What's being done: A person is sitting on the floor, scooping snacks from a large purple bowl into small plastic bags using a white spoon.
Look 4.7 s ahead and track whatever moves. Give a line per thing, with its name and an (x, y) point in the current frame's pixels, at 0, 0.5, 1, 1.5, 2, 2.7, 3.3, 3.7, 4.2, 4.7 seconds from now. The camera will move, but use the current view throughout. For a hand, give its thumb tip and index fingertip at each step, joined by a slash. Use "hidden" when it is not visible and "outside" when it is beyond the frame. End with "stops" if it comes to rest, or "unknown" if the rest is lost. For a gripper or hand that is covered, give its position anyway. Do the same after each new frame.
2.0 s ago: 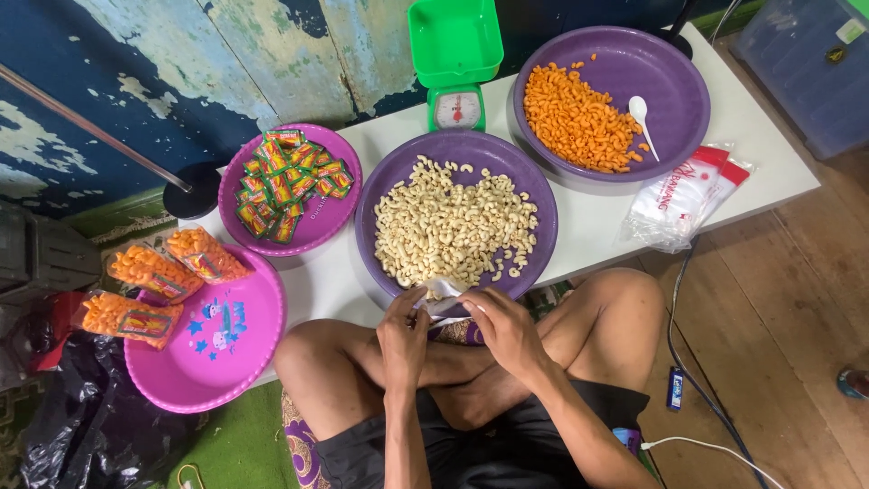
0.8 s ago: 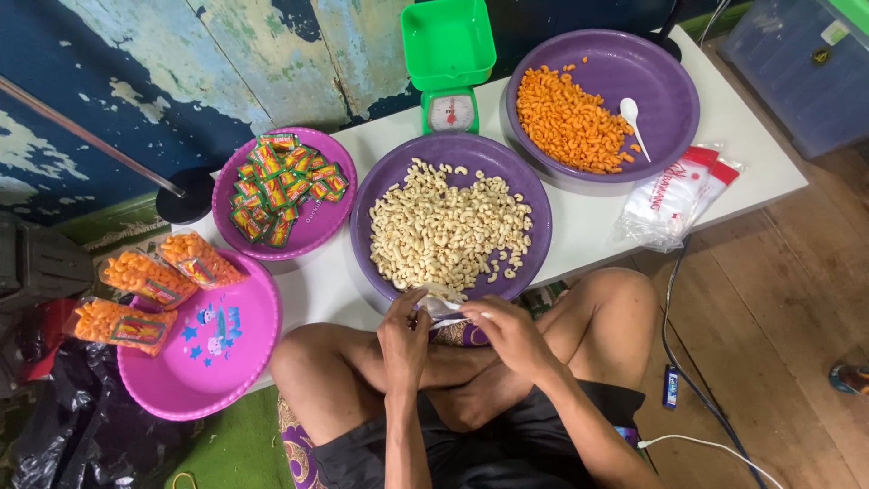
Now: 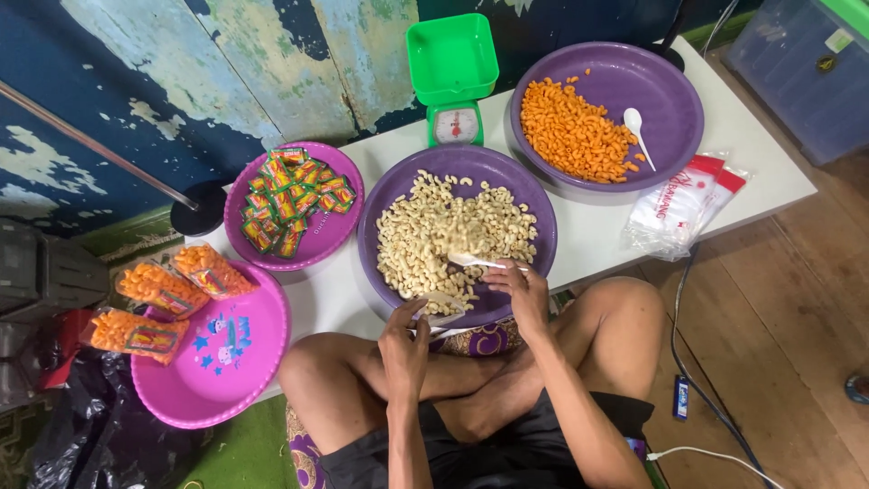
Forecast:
white plastic spoon: (478, 262) (500, 267) (495, 273) (469, 308) (454, 308) (551, 242) (500, 260) (499, 261) (498, 265) (495, 268)
right hand: (510, 263)/(497, 261) (534, 275)/(521, 268) (533, 278)/(519, 273) (496, 303)/(483, 307) (470, 321)/(457, 317) (560, 258)/(558, 246) (524, 265)/(511, 259) (535, 272)/(522, 265) stops

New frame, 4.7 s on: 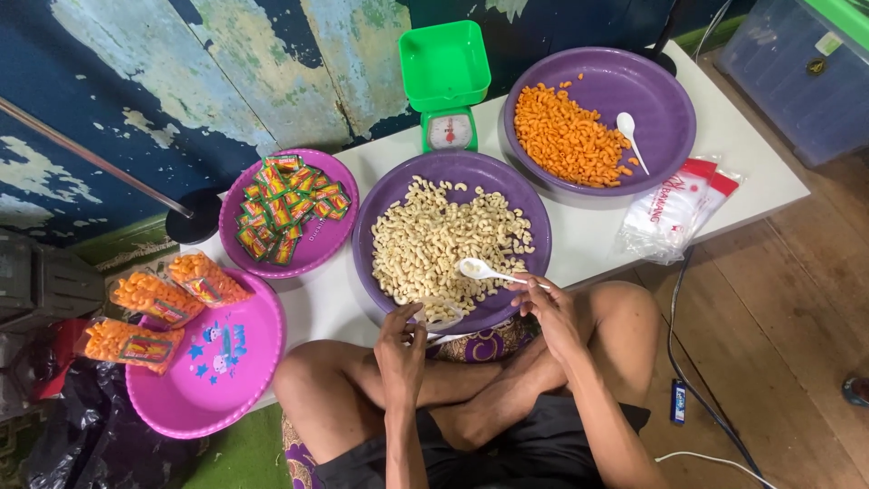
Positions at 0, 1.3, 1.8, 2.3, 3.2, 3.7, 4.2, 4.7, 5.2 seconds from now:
white plastic spoon: (489, 273) (455, 314) (516, 281) (498, 278) (498, 273) (487, 298) (457, 316) (456, 315) (444, 309)
right hand: (530, 282)/(516, 277) (470, 325)/(457, 320) (553, 281)/(536, 283) (522, 279)/(508, 274) (539, 280)/(523, 275) (534, 298)/(515, 292) (497, 312)/(480, 310) (484, 319)/(471, 312) (468, 333)/(452, 314)

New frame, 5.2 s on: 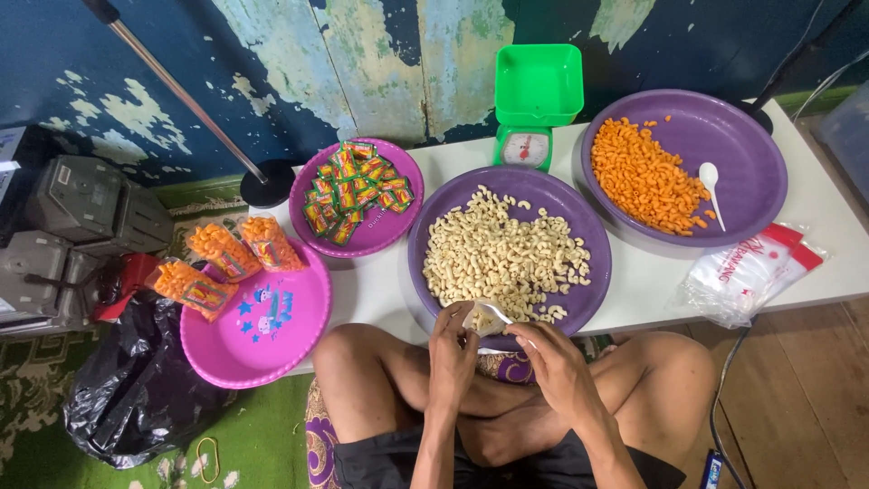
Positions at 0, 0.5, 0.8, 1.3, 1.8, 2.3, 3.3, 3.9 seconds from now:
white plastic spoon: (501, 316) (511, 314) (505, 325) (496, 316) (568, 298) (532, 280) (530, 287) (540, 283)
small clear plastic bag: (482, 321) (484, 320) (485, 320) (480, 317) (479, 313) (478, 310) (470, 298) (471, 300)
left hand: (472, 337)/(472, 304) (468, 334)/(472, 304) (473, 332)/(477, 302) (473, 335)/(475, 302) (466, 323)/(466, 299) (460, 315)/(473, 300) (456, 300)/(461, 286) (458, 304)/(462, 286)
right hand: (520, 345)/(508, 323) (537, 330)/(520, 320) (522, 334)/(506, 327) (509, 331)/(493, 324) (590, 303)/(580, 299) (554, 286)/(539, 280) (575, 297)/(558, 292) (582, 295)/(565, 290)

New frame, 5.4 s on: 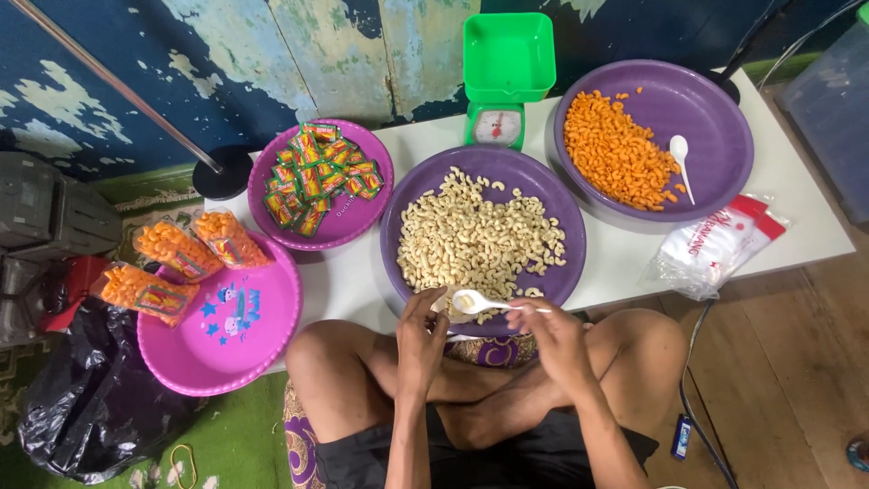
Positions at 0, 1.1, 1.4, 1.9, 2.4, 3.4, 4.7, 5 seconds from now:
white plastic spoon: (489, 304) (469, 315) (504, 303) (511, 281) (517, 286) (521, 294) (472, 305) (480, 308)
right hand: (526, 308)/(509, 304) (486, 329)/(469, 321) (547, 310)/(527, 308) (529, 281)/(513, 278) (555, 293)/(540, 288) (572, 298)/(552, 293) (491, 323)/(474, 309) (508, 322)/(492, 314)

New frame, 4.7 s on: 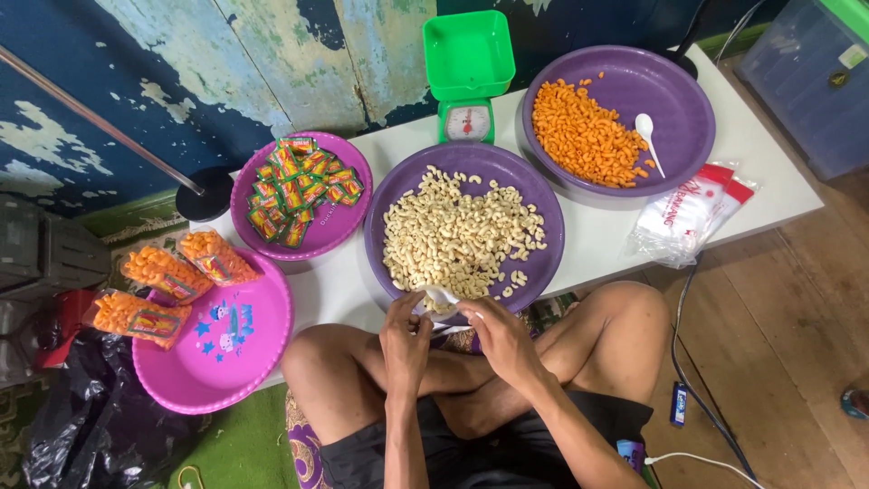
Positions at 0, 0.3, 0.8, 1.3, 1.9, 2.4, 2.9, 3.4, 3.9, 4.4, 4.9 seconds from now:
white plastic spoon: (452, 299) (460, 301) (501, 288) (492, 274) (508, 269) (503, 270) (504, 285) (463, 296) (464, 302) (464, 300) (452, 305)
small clear plastic bag: (436, 304) (437, 304) (439, 305) (449, 303) (445, 301) (454, 287) (448, 294) (447, 299) (447, 301) (445, 302) (436, 308)
left hand: (426, 320)/(425, 294) (426, 320)/(426, 294) (425, 318)/(426, 295) (435, 317)/(438, 293) (434, 317)/(435, 298) (439, 298)/(440, 279) (430, 309)/(430, 288) (439, 317)/(440, 291) (437, 317)/(436, 290) (434, 317)/(431, 293) (426, 320)/(425, 296)
right hand: (473, 314)/(454, 302) (489, 311)/(473, 305) (511, 277)/(499, 288) (510, 278)/(496, 270) (541, 277)/(527, 269) (538, 277)/(522, 271) (554, 281)/(529, 282) (477, 310)/(464, 304) (480, 318)/(466, 309) (476, 318)/(461, 305) (471, 313)/(454, 307)

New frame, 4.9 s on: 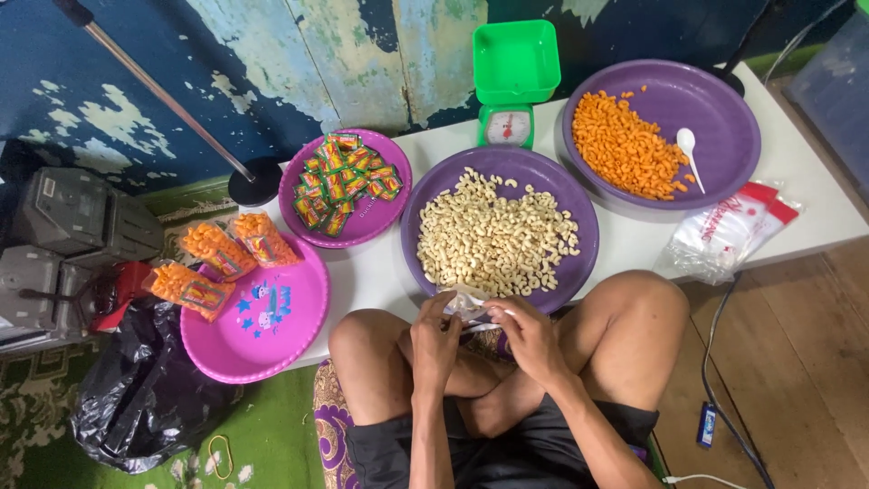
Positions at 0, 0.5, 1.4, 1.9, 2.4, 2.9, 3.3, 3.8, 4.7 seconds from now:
white plastic spoon: (481, 302) (558, 255) (526, 258) (526, 261) (528, 258) (525, 269) (494, 296) (479, 295) (497, 300)
right hand: (498, 311)/(482, 304) (573, 248)/(565, 253) (564, 261)/(548, 257) (563, 267)/(549, 262) (564, 268)/(552, 260) (568, 276)/(553, 269) (521, 299)/(508, 294) (498, 305)/(482, 295) (518, 307)/(503, 304)

